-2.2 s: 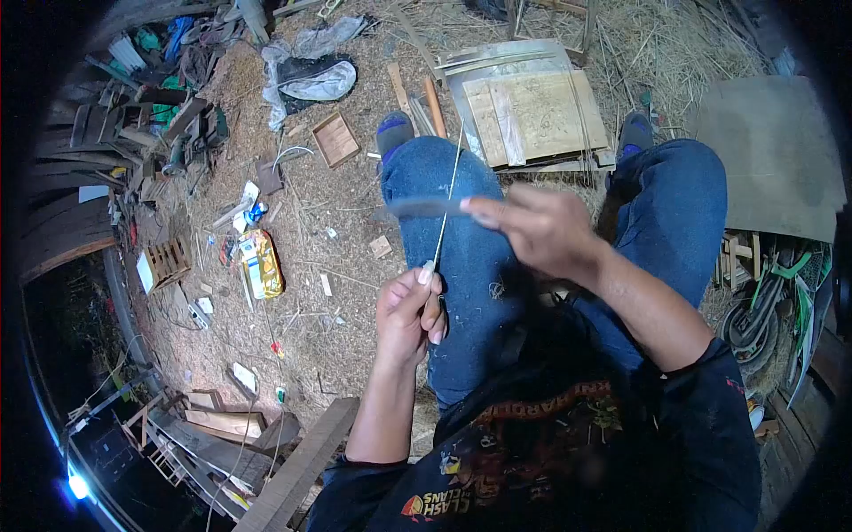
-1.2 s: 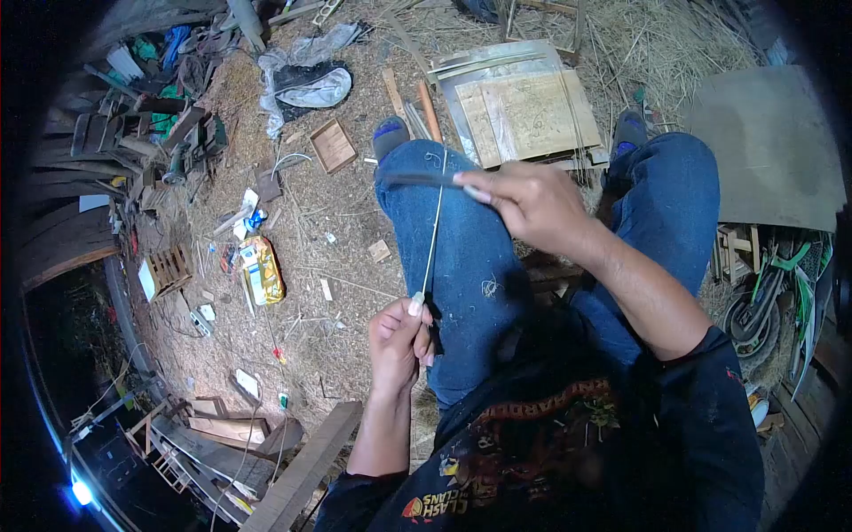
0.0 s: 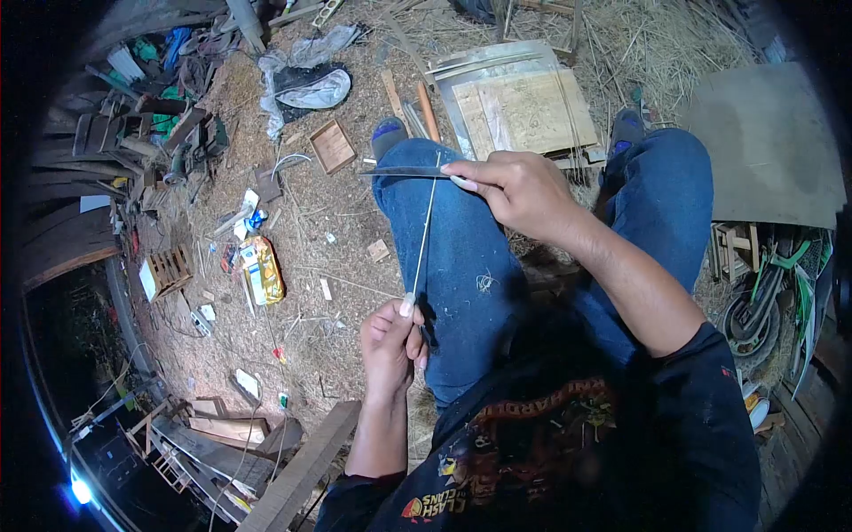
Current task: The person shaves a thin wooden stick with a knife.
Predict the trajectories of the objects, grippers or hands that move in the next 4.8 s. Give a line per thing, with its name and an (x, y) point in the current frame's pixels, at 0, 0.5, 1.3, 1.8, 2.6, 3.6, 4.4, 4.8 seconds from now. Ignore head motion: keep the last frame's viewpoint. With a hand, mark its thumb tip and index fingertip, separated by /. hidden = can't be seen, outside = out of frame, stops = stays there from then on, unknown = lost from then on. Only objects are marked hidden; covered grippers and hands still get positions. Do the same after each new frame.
knife with black handle: (431, 172) (436, 219) (431, 213) (435, 187) (429, 206) (446, 173) (503, 118) (516, 117)
thin wooden stick: (425, 235) (429, 234) (430, 231) (429, 229) (428, 233) (429, 231) (462, 236) (482, 231)
left hand: (404, 303)/(417, 319) (419, 287)/(436, 299) (419, 281)/(434, 298) (415, 295)/(430, 311) (418, 298)/(429, 315) (420, 293)/(432, 309) (432, 296)/(440, 308) (453, 298)/(456, 285)
right hand: (471, 182)/(452, 169) (476, 223)/(455, 217) (474, 211)/(454, 200) (470, 190)/(455, 184) (473, 205)/(451, 196) (483, 192)/(463, 184) (479, 154)/(480, 144) (501, 141)/(500, 166)

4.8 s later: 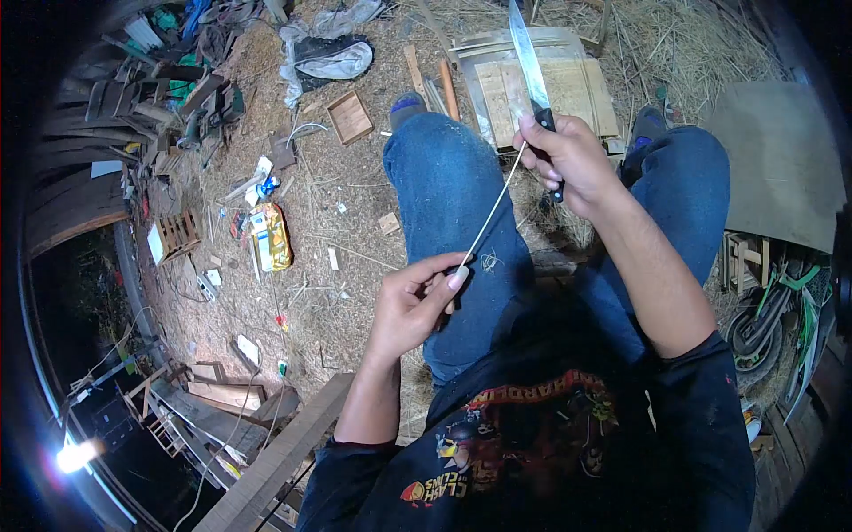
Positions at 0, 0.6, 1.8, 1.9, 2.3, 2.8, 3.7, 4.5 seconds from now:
knife with black handle: (538, 96) (547, 98) (530, 107) (518, 99) (467, 143) (449, 150) (442, 168) (470, 126)
thin wooden stick: (494, 207) (483, 215) (484, 220) (474, 216) (431, 221) (427, 223) stops
left hand: (459, 273)/(463, 261) (464, 249)/(470, 238) (481, 235)/(479, 212) (469, 232)/(472, 212) (430, 214)/(438, 204) (428, 208)/(435, 207) (423, 208)/(435, 207) (419, 214)/(437, 219)
right hand: (520, 118)/(517, 144) (516, 123)/(519, 136) (504, 129)/(508, 153) (500, 123)/(504, 138) (495, 158)/(481, 136) (496, 180)/(462, 164) (498, 187)/(459, 168) (508, 152)/(483, 120)

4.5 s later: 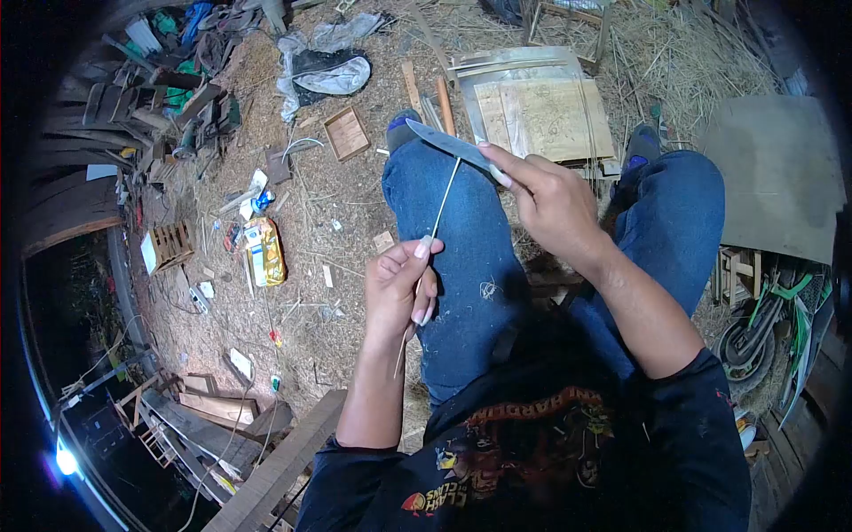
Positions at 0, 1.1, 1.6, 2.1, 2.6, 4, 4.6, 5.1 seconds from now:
knife with black handle: (474, 156) (459, 191) (462, 185) (460, 193) (493, 162) (464, 189) (460, 195) (486, 165)
thin wooden stick: (426, 254) (445, 250) (444, 254) (443, 256) (443, 260) (432, 268) stops
left hand: (421, 243)/(439, 248) (454, 214)/(465, 233) (457, 218)/(464, 236) (456, 221)/(463, 237) (455, 222)/(463, 238) (444, 225)/(454, 244) stops
right hand: (511, 182)/(487, 150) (493, 210)/(476, 193) (498, 201)/(482, 188) (493, 209)/(477, 193) (518, 185)/(506, 168) (498, 203)/(482, 186) (492, 213)/(476, 195) (511, 186)/(498, 169)

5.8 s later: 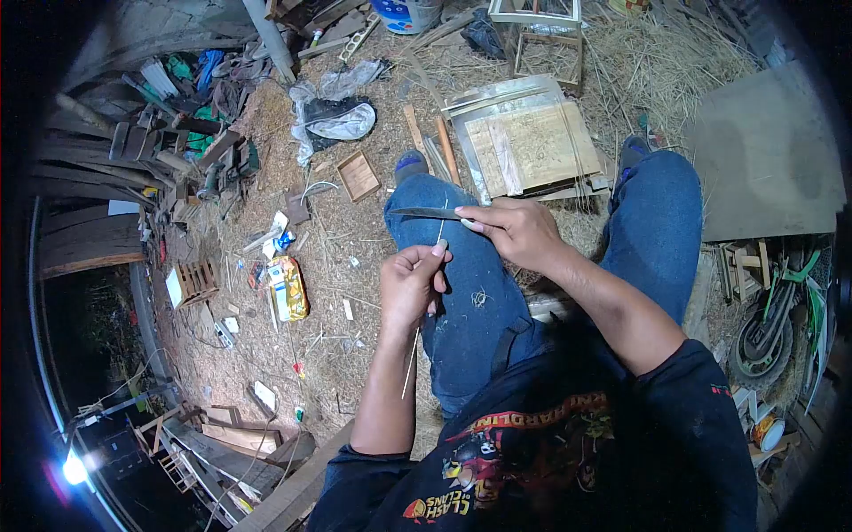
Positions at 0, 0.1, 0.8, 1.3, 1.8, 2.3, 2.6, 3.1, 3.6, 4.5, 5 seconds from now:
knife with black handle: (449, 214) (451, 213) (506, 181) (460, 157) (463, 263) (478, 240) (468, 265) (487, 232) (478, 257) (474, 261) (517, 193)
thin wooden stick: (429, 286) (430, 286) (441, 289) (458, 313) (443, 322) (441, 325) (445, 326) (445, 324) (446, 327) stops
left hand: (439, 245)/(448, 261) (440, 243)/(449, 260) (446, 257)/(461, 270) (457, 265)/(465, 238) (441, 279)/(445, 238) (445, 286)/(457, 249) (452, 279)/(459, 240) (449, 272)/(462, 238) (452, 278)/(464, 234) (452, 278)/(461, 232) (454, 283)/(464, 238)
right hand: (475, 226)/(462, 211) (478, 223)/(464, 207) (486, 210)/(483, 199) (475, 192)/(465, 209) (482, 277)/(493, 255) (492, 250)/(502, 229) (490, 273)/(497, 250) (503, 248)/(511, 229) (493, 266)/(505, 245) (490, 271)/(505, 252) (530, 212)/(539, 207)

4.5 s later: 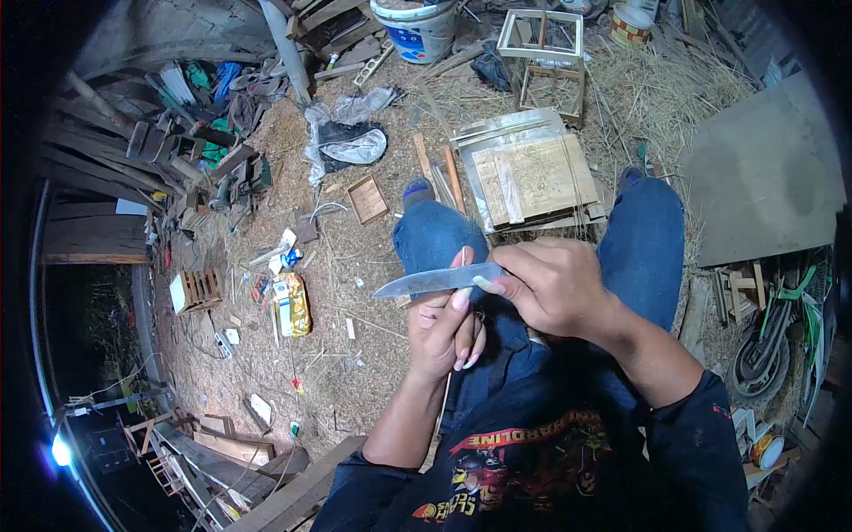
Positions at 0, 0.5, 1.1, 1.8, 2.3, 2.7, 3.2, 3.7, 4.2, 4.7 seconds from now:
knife with black handle: (478, 274) (517, 217) (505, 234) (488, 275) (491, 273) (494, 271) (505, 271) (526, 227) (497, 268) (503, 268)
left hand: (458, 290)/(466, 251) (459, 295)/(469, 256) (464, 298)/(478, 256) (467, 289)/(480, 256) (466, 288)/(480, 253) (472, 286)/(486, 254) (474, 290)/(488, 259) (474, 290)/(487, 257) (477, 285)/(490, 258) (480, 283)/(491, 254)
right hand: (492, 283)/(505, 267) (528, 233)/(536, 229) (513, 248)/(523, 238) (501, 284)/(513, 268) (507, 283)/(520, 270) (510, 280)/(519, 266) (521, 273)/(530, 262) (539, 241)/(546, 235) (512, 277)/(522, 262) (518, 275)/(526, 258)

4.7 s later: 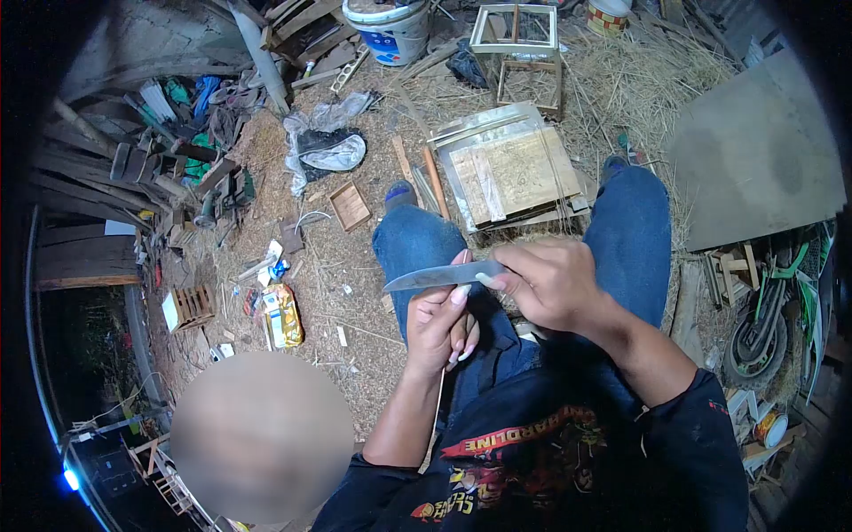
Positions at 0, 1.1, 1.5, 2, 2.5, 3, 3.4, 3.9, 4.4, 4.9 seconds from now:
knife with black handle: (479, 271) (478, 268) (478, 271) (503, 222) (479, 223) (476, 275) (484, 265) (482, 274) (490, 269) (478, 275)
left hand: (457, 288)/(468, 256) (461, 288)/(471, 260) (458, 288)/(463, 256) (455, 298)/(465, 264) (468, 293)/(477, 274) (450, 288)/(454, 252) (452, 294)/(465, 260) (462, 290)/(477, 260) (458, 289)/(469, 254) (457, 290)/(470, 257)
right hand: (494, 277)/(502, 259) (490, 277)/(499, 258) (493, 276)/(503, 258) (507, 242)/(518, 229) (461, 244)/(464, 252) (488, 280)/(497, 266) (501, 262)/(515, 255) (495, 281)/(515, 272) (506, 270)/(523, 265) (495, 280)/(512, 274)

